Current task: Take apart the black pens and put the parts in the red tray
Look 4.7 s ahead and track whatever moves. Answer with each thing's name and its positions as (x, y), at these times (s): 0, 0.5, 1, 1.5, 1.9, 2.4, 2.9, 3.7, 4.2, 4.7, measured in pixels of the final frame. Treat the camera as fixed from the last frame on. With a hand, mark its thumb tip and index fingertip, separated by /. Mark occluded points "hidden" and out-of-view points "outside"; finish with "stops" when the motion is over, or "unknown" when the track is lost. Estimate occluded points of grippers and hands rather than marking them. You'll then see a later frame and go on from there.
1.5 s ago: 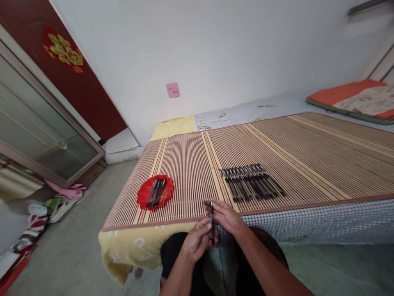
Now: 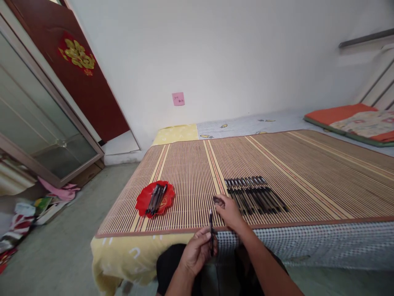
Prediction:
black pen: (212, 233) (213, 232) (213, 232) (213, 233) (213, 233) (212, 235) (211, 236) (154, 199) stops
clear pen cap with black clip: (217, 200) (218, 201) (214, 206) (218, 202) (212, 212) (213, 216) (211, 219) (157, 190) hidden hidden
left hand: (211, 234)/(215, 232) (212, 233)/(216, 232) (212, 233)/(216, 232) (212, 233)/(216, 231) (212, 232)/(216, 231) (213, 237)/(216, 233) (212, 237)/(213, 236) (154, 200)/(154, 200) (189, 227)/(187, 236) (226, 254)/(218, 264)
right hand: (217, 204)/(212, 198) (220, 200)/(219, 191) (214, 206)/(212, 197) (218, 201)/(217, 192) (211, 212)/(210, 207) (209, 217)/(212, 218) (216, 209)/(213, 214) (211, 214)/(209, 214) stops

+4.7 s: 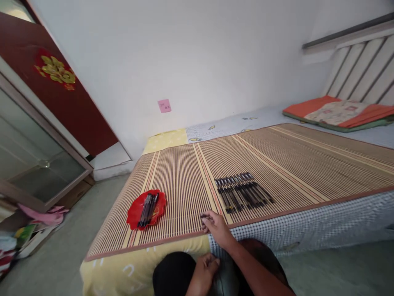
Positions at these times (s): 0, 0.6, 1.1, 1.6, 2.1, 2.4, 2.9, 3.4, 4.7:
clear pen barrel with black grip: (225, 201) (225, 201) (225, 201) (218, 202) (211, 203) (211, 204) (215, 202) (217, 203) (191, 236)
left hand: (222, 256)/(216, 268) (224, 259)/(217, 270) (223, 259)/(216, 270) (223, 258)/(217, 269) (222, 258)/(216, 268) (223, 259)/(216, 268) (223, 259)/(216, 269) (224, 260)/(217, 270) (195, 238)/(201, 241)
right hand: (202, 218)/(201, 218) (202, 218)/(200, 217) (213, 218)/(210, 206) (218, 218)/(218, 208) (215, 222)/(212, 212) (218, 215)/(218, 202) (216, 214)/(215, 201) (217, 213)/(215, 204) (222, 200)/(221, 202)

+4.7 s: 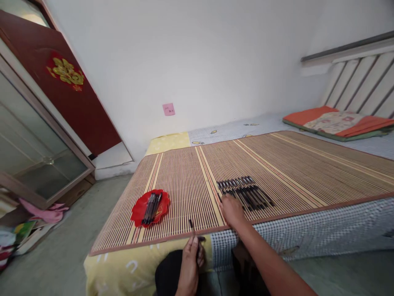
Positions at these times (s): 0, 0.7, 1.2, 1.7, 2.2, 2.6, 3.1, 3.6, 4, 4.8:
clear pen barrel with black grip: (194, 234) (195, 235) (191, 237) (194, 239) (198, 242) (203, 241) (205, 244) (205, 243) (207, 245) (204, 238)
thin black ink refill: hidden (208, 198) (199, 226) (203, 231) (209, 236) (217, 216) (219, 212) (218, 213) (213, 221) hidden
left hand: (198, 237)/(203, 241) (199, 237)/(204, 240) (199, 239)/(201, 240) (205, 244)/(202, 244) (202, 243)/(206, 246) (204, 243)/(205, 245) (207, 246)/(208, 246) (207, 246)/(208, 246) (209, 248)/(210, 246) (204, 236)/(207, 243)
right hand: (224, 202)/(222, 203) (212, 202)/(211, 204) (199, 228)/(201, 232) (206, 216)/(203, 215) (208, 218)/(210, 223) (224, 203)/(224, 205) (226, 200)/(225, 200) (226, 200)/(224, 200) (215, 208)/(213, 207) (211, 215)/(207, 216)

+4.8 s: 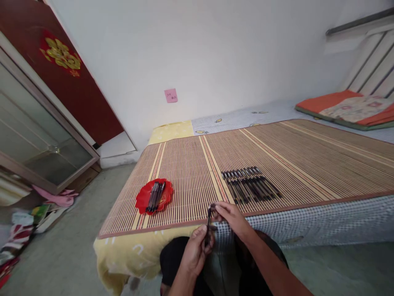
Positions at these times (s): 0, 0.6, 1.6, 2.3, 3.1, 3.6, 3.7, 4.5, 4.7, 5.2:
clear pen barrel with black grip: (208, 227) (204, 177) (201, 182) (202, 182) (213, 183) stops
left hand: (207, 225)/(210, 231) (204, 174)/(207, 181) (201, 180)/(203, 190) (204, 181)/(204, 183) (212, 183)/(214, 190) (211, 184)/(211, 189) (211, 184)/(211, 189) (211, 185)/(211, 191) (212, 185)/(212, 192) (213, 185)/(210, 189)
right hand: (215, 205)/(210, 206) (211, 163)/(202, 166) (200, 172)/(197, 176) (202, 171)/(201, 176) (219, 161)/(212, 163) (222, 159)/(217, 165) (223, 158)/(216, 163) (219, 163)/(214, 164) (215, 166)/(212, 166) (217, 164)/(211, 165)

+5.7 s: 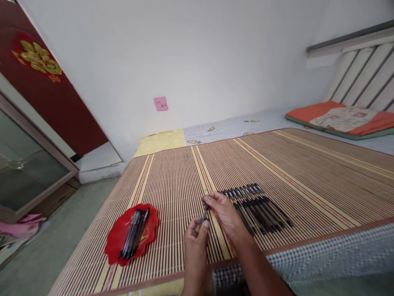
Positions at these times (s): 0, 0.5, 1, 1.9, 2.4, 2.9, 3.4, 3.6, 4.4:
clear pen barrel with black grip: (204, 220) (193, 219) (194, 219) (202, 219) stops
clear pen cap with black clip: hidden hidden (224, 193) (217, 191) (215, 193) (210, 201) (209, 201) (209, 201) (205, 204)
left hand: (210, 220)/(206, 222) (192, 214)/(193, 219) (192, 215)/(193, 221) (201, 217)/(201, 223) (205, 218)/(204, 226) (204, 218)/(205, 226) (202, 218)/(208, 225) (202, 218)/(208, 225) (204, 222)/(208, 227)
right hand: (206, 196)/(207, 200) (209, 206)/(213, 198) (224, 194)/(219, 190) (218, 190)/(220, 188) (218, 191)/(219, 187) (209, 201)/(210, 201) (213, 194)/(209, 190) (214, 194)/(210, 190) (207, 197)/(204, 194)

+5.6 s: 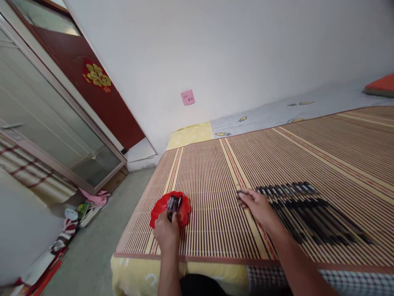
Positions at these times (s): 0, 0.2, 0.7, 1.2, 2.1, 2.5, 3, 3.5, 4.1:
clear pen barrel with black grip: hidden hidden (273, 220) (273, 220) (273, 220) (263, 219) (248, 219) (224, 217) (220, 213)
thin black ink refill: hidden hidden hidden hidden hidden hidden hidden (266, 206) (253, 198)
left hand: (173, 212)/(171, 213) (171, 213)/(168, 212) (188, 190)/(189, 196) (215, 203)/(214, 213) (215, 205)/(212, 211) (216, 205)/(213, 211) (222, 206)/(221, 209) (225, 205)/(226, 207) (233, 209)/(230, 211)
right hand: (238, 194)/(237, 193) (237, 194)/(237, 193) (227, 199)/(226, 199) (224, 205)/(220, 204) (273, 204)/(270, 208) (268, 201)/(267, 207) (244, 214)/(245, 215) (263, 206)/(263, 206) (251, 199)/(252, 204)

